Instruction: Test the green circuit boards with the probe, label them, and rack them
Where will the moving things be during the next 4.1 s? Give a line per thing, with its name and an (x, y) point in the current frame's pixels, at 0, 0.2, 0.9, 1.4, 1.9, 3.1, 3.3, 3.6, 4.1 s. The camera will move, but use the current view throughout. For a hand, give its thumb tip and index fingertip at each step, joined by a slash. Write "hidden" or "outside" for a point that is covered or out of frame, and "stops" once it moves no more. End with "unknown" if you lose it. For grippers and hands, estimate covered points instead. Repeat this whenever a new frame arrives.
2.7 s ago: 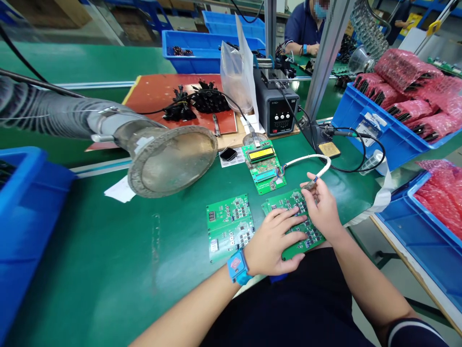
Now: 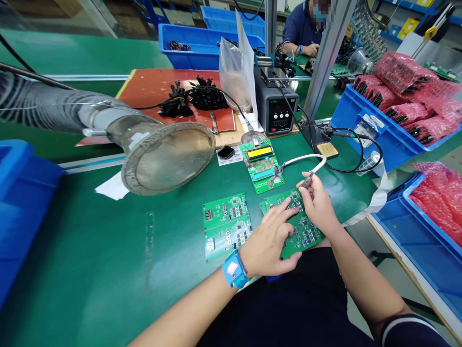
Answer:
test probe with white cable: (307, 181) (307, 181) (307, 181) (322, 205) (320, 208) stops
right hand: (303, 189)/(301, 175) (302, 189)/(301, 175) (304, 189)/(303, 176) (316, 214)/(314, 200) (313, 217)/(311, 204) (315, 216)/(313, 206) stops

